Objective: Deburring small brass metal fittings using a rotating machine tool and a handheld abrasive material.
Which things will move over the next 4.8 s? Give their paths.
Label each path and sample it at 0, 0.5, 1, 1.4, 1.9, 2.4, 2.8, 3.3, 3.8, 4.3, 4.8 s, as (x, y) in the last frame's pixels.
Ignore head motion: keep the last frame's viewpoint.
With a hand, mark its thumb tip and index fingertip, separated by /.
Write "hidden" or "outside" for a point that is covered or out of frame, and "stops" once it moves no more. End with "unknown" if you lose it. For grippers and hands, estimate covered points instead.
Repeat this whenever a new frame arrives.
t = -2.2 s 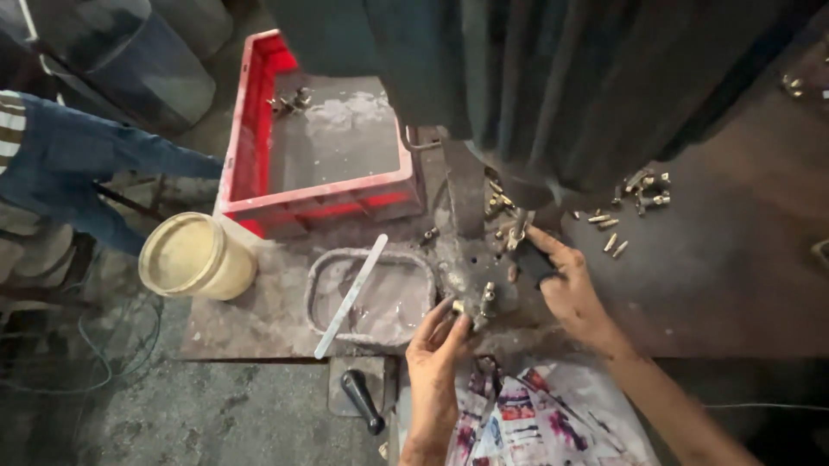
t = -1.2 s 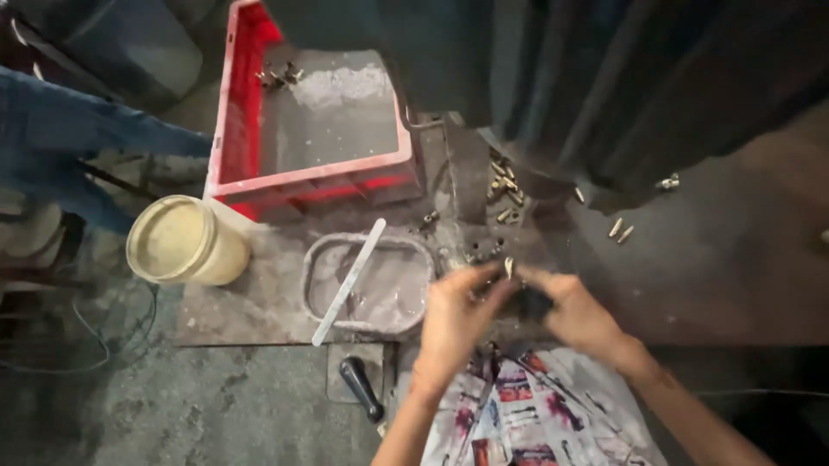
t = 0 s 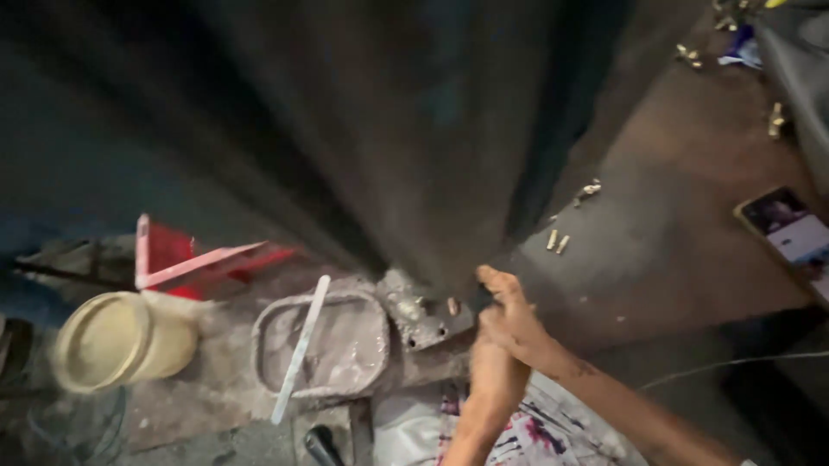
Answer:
black handheld abrasive holder: (481, 298) (467, 289) (462, 284) (469, 290) (470, 298) (463, 302) (460, 301) (464, 299) (461, 305) (467, 297) (478, 382)
small brass valve fitting: (409, 309) (409, 309) (409, 309) (409, 309) (409, 309) (409, 309) (409, 309) (404, 327) (399, 347) (408, 332) hidden
small brass valve fitting: hidden hidden (452, 277) (435, 296) (413, 307) (399, 306) (408, 301) (430, 293) (434, 289) (439, 271) (449, 351)
small brass pin: hidden hidden hidden hidden hidden (361, 364) (412, 352) hidden hidden hidden hidden
left hand: (494, 287)/(494, 269) (562, 234)/(540, 222) (514, 324)/(508, 313) (553, 353)/(550, 350) (345, 385)/(349, 370) (348, 377)/(351, 365) (416, 366)/(409, 361) (414, 320)/(411, 304) (397, 375)/(382, 346) (385, 367)/(355, 374) (439, 382)/(441, 359)
right hand: (489, 310)/(488, 274) (492, 299)/(467, 265) (485, 294)/(451, 252) (486, 297)/(447, 262) (478, 312)/(448, 269) (466, 308)/(434, 277) (463, 314)/(432, 271) (475, 313)/(434, 276) (468, 311)/(429, 277) (480, 300)/(439, 268) (507, 378)/(454, 348)

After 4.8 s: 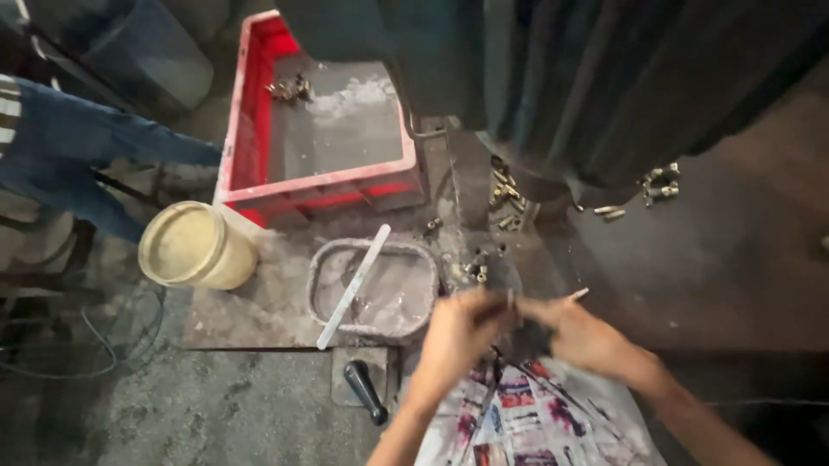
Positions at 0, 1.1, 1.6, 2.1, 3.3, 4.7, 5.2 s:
black handheld abrasive holder: (528, 337) (538, 269) (539, 251) (551, 246) (554, 260) (545, 261) (554, 264)
small brass valve fitting: (510, 299) hidden (471, 272) (471, 272) (471, 272) (481, 266) (481, 272)
small brass valve fitting: (481, 273) hidden (513, 239) (519, 233) (538, 233) (528, 233) (533, 237)
small brass valve fitting: hidden hidden hidden (495, 262) (506, 285) stops
left hand: (502, 321)/(507, 301) (547, 289)/(550, 266) (667, 221)/(682, 202) (509, 294)/(512, 272) (417, 312)/(420, 303) (486, 287)/(474, 264) (495, 292)/(477, 264)
right hand: (559, 339)/(511, 301) (540, 271)/(525, 261) (558, 262)/(526, 231) (566, 256)/(518, 231) (557, 259)/(531, 241) (557, 279)/(532, 227) (544, 265)/(528, 227)

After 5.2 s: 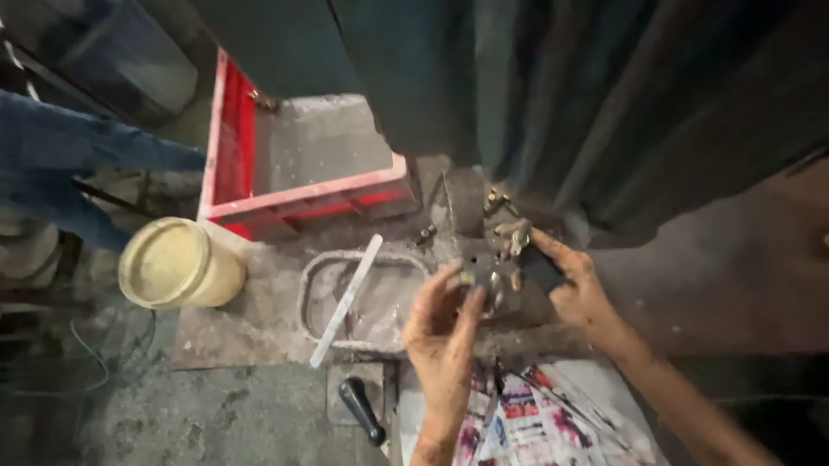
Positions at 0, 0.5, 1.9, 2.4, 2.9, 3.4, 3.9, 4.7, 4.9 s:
black handheld abrasive holder: (540, 268) (540, 305) (530, 271) (528, 260) (525, 257) (521, 255) (530, 256) (543, 264) (544, 262)
small brass valve fitting: (519, 239) (516, 282) hidden (460, 281) stops
small brass valve fitting: (496, 287) (496, 287) hidden (515, 240) (513, 232) (508, 232) (506, 235) (510, 243) (508, 242)
small brass valve fitting: hidden hidden hidden hidden (610, 281) (555, 287) (485, 294) stops
left hand: (479, 301)/(461, 272) (466, 292)/(472, 277) (571, 311)/(574, 288) (614, 251)/(608, 233) (591, 298)/(591, 282) (497, 296)/(506, 267) (606, 264)/(606, 244) (409, 330)/(413, 321) (398, 331)/(409, 320)
right hand: (531, 268)/(513, 231) (549, 315)/(516, 273) (529, 273)/(514, 265) (551, 280)/(517, 230) (546, 272)/(519, 226) (546, 270)/(519, 222) (571, 262)/(534, 225) (537, 261)/(517, 242) (531, 262)/(515, 238)

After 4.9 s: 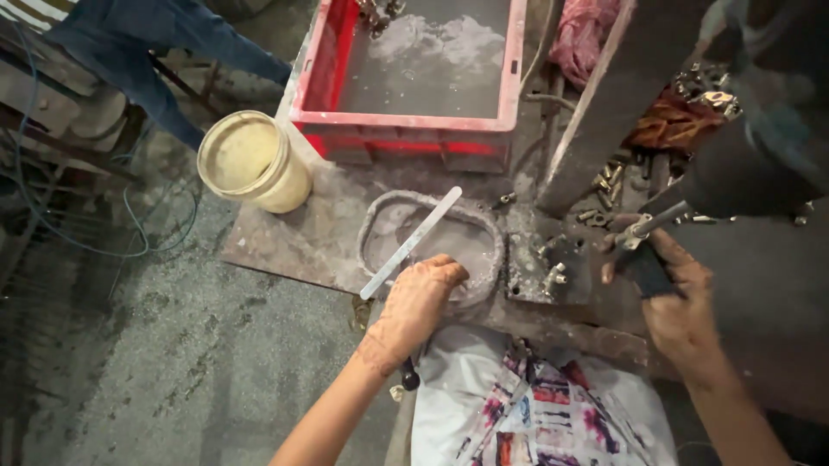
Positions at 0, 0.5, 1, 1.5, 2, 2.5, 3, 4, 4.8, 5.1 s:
black handheld abrasive holder: (646, 269) (643, 270) (631, 272) (636, 281) (631, 276) (649, 283) (636, 258) (692, 423) (609, 385) (585, 378)
small brass valve fitting: (526, 263) (526, 263) (526, 263) (526, 280) (526, 298) (537, 249) (551, 228) hidden hidden hidden
small brass valve fitting: (632, 236) (641, 240) (634, 253) (649, 262) (654, 245) (666, 273) stops
left hand: (451, 291)/(465, 284) (471, 291)/(476, 280) (537, 316)/(534, 306) (547, 272)/(555, 252) (545, 321)/(533, 291) (571, 280)/(555, 237) (548, 253)/(556, 220) (667, 429)/(671, 419) (584, 415)/(603, 402) (520, 379)/(542, 373)
right hand: (627, 265)/(622, 233) (635, 270)/(620, 235) (633, 280)/(627, 232) (639, 292)/(628, 238) (631, 291)/(623, 237) (650, 292)/(659, 263) (631, 246)/(615, 237) (682, 387)/(652, 414) (604, 374)/(581, 363) (595, 378)/(592, 347)

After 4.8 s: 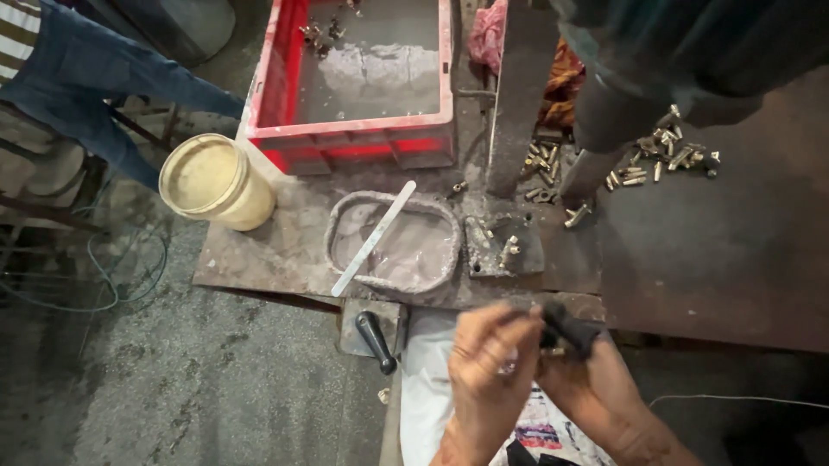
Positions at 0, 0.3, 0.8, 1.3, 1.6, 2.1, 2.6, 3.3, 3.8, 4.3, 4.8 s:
black handheld abrasive holder: (573, 331) (550, 329) (589, 265) (535, 269) (523, 323) (527, 246) (557, 234) (553, 222) (556, 226) (584, 211) (580, 207)
small brass valve fitting: (509, 249) (509, 249) (509, 249) (509, 249) (509, 249) (533, 223) (559, 196) (534, 196) (539, 194) (555, 195) (556, 186)
small brass valve fitting: hidden hidden hidden hidden hidden hidden hidden hidden (644, 268) (593, 262) (546, 256)
left hand: (539, 342)/(547, 321) (496, 343)/(515, 336) (503, 327)/(528, 322) (354, 145)/(398, 137) (496, 263)/(523, 308) (457, 290)/(472, 277) (561, 214)/(553, 186) (643, 159)/(654, 133) (608, 256)/(618, 237) (539, 285)/(558, 260) (528, 266)/(537, 236)
right hand: (567, 323)/(545, 317) (559, 327)/(551, 299) (603, 278)/(577, 243) (546, 288)/(513, 241) (521, 313)/(513, 286) (547, 279)/(498, 237) (560, 244)/(551, 195) (565, 232)/(548, 191) (573, 236)/(549, 188) (576, 219)/(538, 201) (588, 220)/(546, 189)

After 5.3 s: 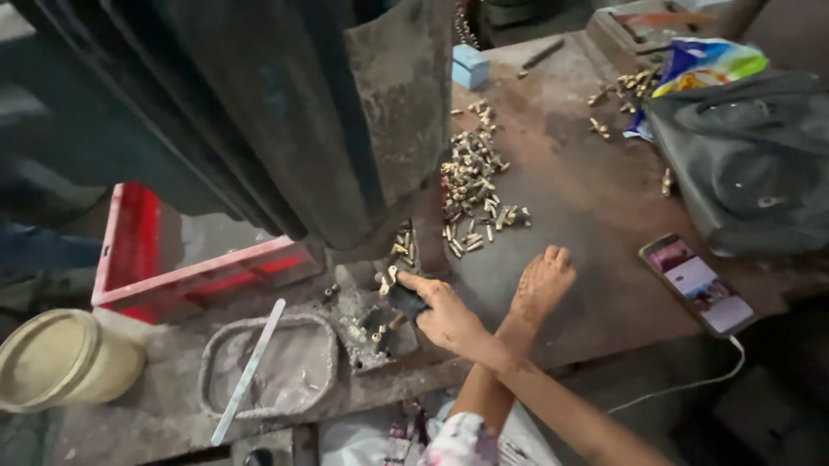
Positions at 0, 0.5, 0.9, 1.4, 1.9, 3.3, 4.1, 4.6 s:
black handheld abrasive holder: (407, 302) (395, 304) (408, 303) (380, 315) (396, 314) (413, 309) (401, 327) (419, 308)
small brass valve fitting: (387, 278) (360, 286) (365, 289) (328, 303) (357, 298) (374, 294) hidden hidden
small brass valve fitting: (380, 335) (380, 335) (380, 335) (380, 335) (380, 335) hidden hidden (398, 282)
left hand: (556, 284)/(563, 269) (285, 408)/(283, 394) (297, 402)/(300, 393) (333, 401)/(328, 388) (365, 377)/(359, 367) (343, 339)/(319, 304) (231, 365)/(230, 342) (386, 317)/(372, 292)
right hand: (427, 311)/(402, 274) (410, 322)/(385, 280) (421, 321)/(384, 291) (381, 332)/(361, 292) (406, 333)/(382, 283) (397, 309)/(380, 281) (438, 353)/(382, 337) (421, 320)/(397, 284)

